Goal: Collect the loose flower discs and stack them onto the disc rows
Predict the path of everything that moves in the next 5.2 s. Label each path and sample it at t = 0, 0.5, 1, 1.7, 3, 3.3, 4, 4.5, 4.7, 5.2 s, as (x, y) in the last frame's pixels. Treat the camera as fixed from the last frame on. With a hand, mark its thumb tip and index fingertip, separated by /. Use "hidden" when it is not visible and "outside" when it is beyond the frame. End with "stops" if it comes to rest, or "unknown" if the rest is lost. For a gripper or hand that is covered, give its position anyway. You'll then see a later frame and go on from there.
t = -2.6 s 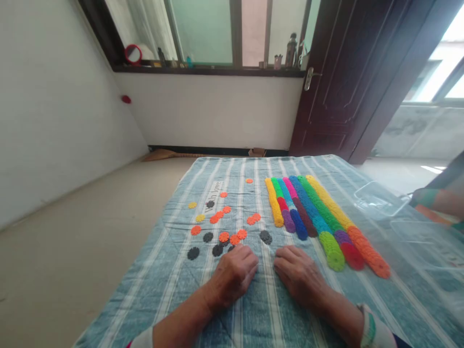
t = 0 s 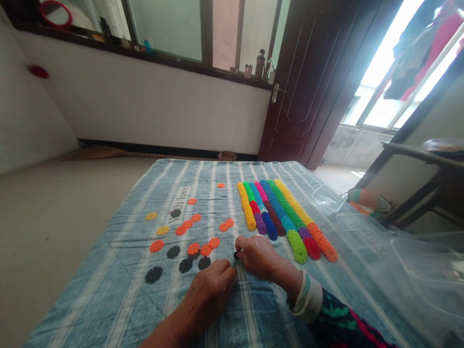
black flower disc: (236, 255) (266, 246) (286, 231) (283, 233) hidden hidden hidden hidden hidden hidden
black flower disc: (204, 263) (204, 263) (204, 263) (204, 263) (204, 263) (204, 263) (204, 265) (208, 264) (223, 258) (254, 245)
black flower disc: (186, 265) (186, 265) (186, 265) (186, 265) (186, 265) (186, 265) (187, 265) (197, 265) (201, 266) (211, 266)
left hand: (231, 276)/(230, 286) (231, 276)/(230, 286) (233, 275)/(231, 287) (232, 276)/(230, 288) (233, 281)/(232, 292) (236, 310)/(225, 320) (182, 271)/(180, 273) (201, 269)/(198, 279) (204, 270)/(202, 279) (206, 266)/(201, 278)
right hand: (239, 254)/(239, 251) (269, 245)/(267, 246) (289, 230)/(285, 231) (285, 232)/(280, 232) (261, 253)/(261, 253) (220, 265)/(217, 262) (207, 270)/(202, 264) (213, 270)/(209, 270) (215, 270)/(210, 271) (258, 245)/(257, 247)

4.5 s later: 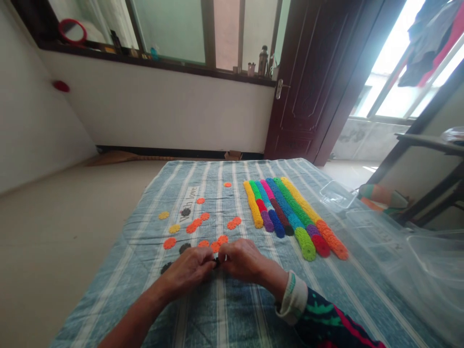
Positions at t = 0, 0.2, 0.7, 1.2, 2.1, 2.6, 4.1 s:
black flower disc: (218, 259) (231, 254) (261, 242) (288, 232) hidden hidden hidden
black flower disc: (207, 261) (211, 261) (220, 261) (221, 261) (234, 265) (265, 253) hidden
left hand: (211, 264)/(208, 273) (213, 265)/(212, 273) (216, 262)/(211, 272) (217, 261)/(211, 270) (230, 269)/(224, 279) (237, 271)/(229, 283) (165, 275)/(164, 274)
right hand: (222, 266)/(218, 265) (224, 265)/(219, 266) (265, 241)/(264, 244) (291, 229)/(290, 233) (251, 268)/(251, 262) (270, 250)/(270, 257) (274, 265)/(274, 267)

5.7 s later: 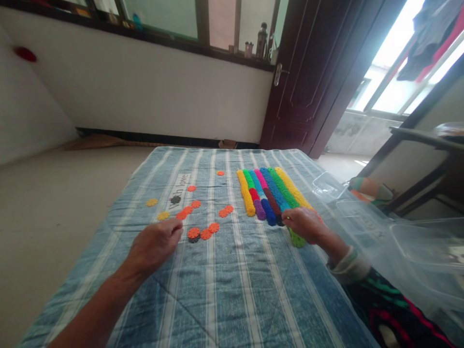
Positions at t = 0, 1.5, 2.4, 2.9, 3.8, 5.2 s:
black flower disc: hidden (183, 239) (254, 226) (283, 220) hidden hidden
black flower disc: (194, 238) (194, 238) (194, 238) (194, 238) (196, 240) (283, 222)
right hand: (286, 219)/(286, 225) (243, 256)/(244, 258) (280, 222)/(282, 227) (286, 219)/(286, 222) (253, 249)/(255, 252) (287, 222)/(285, 225)

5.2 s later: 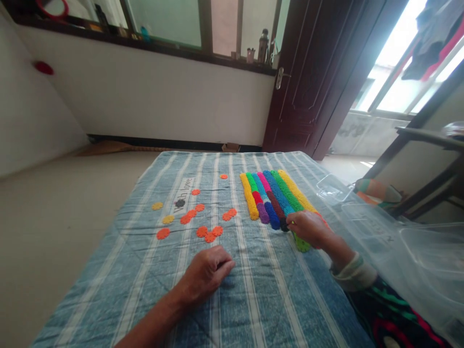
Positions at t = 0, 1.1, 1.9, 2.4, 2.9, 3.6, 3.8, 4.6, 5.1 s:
black flower disc: (180, 203) (180, 203) (240, 245) (287, 225) (287, 225) hidden hidden hidden hidden
left hand: (233, 262)/(228, 275) (162, 209)/(163, 206) (236, 245)/(239, 249) (247, 255)/(248, 264) (247, 257)/(248, 266) (247, 258)/(249, 268) (247, 259)/(249, 268) (167, 236)/(169, 241) (167, 226)/(163, 230)
right hand: (291, 225)/(290, 228) (260, 264)/(263, 271) (255, 254)/(250, 250) (287, 225)/(285, 231) (290, 224)/(290, 229) (286, 228)/(282, 228) (285, 229)/(280, 228) (254, 291)/(255, 297) (248, 287)/(250, 292)

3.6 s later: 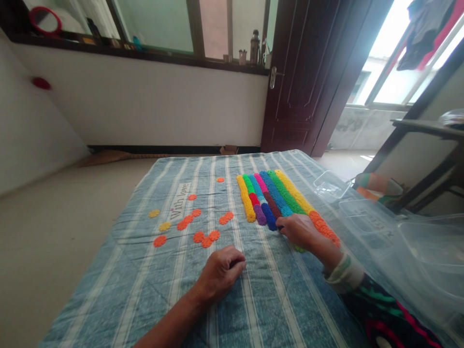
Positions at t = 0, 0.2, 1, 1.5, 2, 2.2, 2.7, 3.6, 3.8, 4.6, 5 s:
yellow flower disc: (165, 226) (165, 226) (165, 226) (164, 232) (214, 221) (250, 219) (250, 219) hidden hidden hidden hidden
yellow flower disc: (154, 213) (154, 213) (154, 213) (154, 213) (154, 213) (154, 213) (154, 213) (154, 213) (154, 213) (229, 217) (253, 218)
left hand: (244, 263)/(245, 272) (244, 263)/(245, 272) (163, 245)/(165, 250) (164, 233)/(160, 238) (210, 221)/(210, 225) (244, 220)/(247, 223) (246, 218)/(246, 218) (184, 212)/(188, 214) (146, 221)/(147, 225) (223, 216)/(226, 217) (246, 217)/(251, 219)
right hand: (283, 229)/(279, 229) (282, 230)/(278, 229) (251, 295)/(253, 301) (247, 291)/(249, 297) (244, 286)/(248, 291) (244, 285)/(247, 289) (243, 285)/(247, 289) (245, 288)/(250, 295) (244, 287)/(250, 294) (242, 286)/(247, 290) (242, 287)/(247, 289)

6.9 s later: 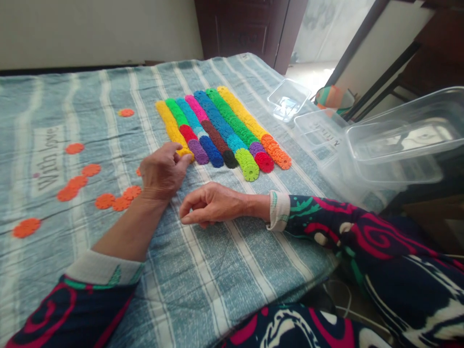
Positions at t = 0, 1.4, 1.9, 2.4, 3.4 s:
yellow flower disc: (186, 156) (170, 157) stops
left hand: (190, 155)/(181, 146) (187, 162)/(179, 152) (184, 165)/(179, 154) (184, 168)/(178, 154) (117, 142)/(123, 135)
right hand: (181, 224)/(185, 225) (182, 232)/(182, 232) (183, 233)/(181, 235) (184, 237)/(182, 240) (184, 238)/(176, 244)

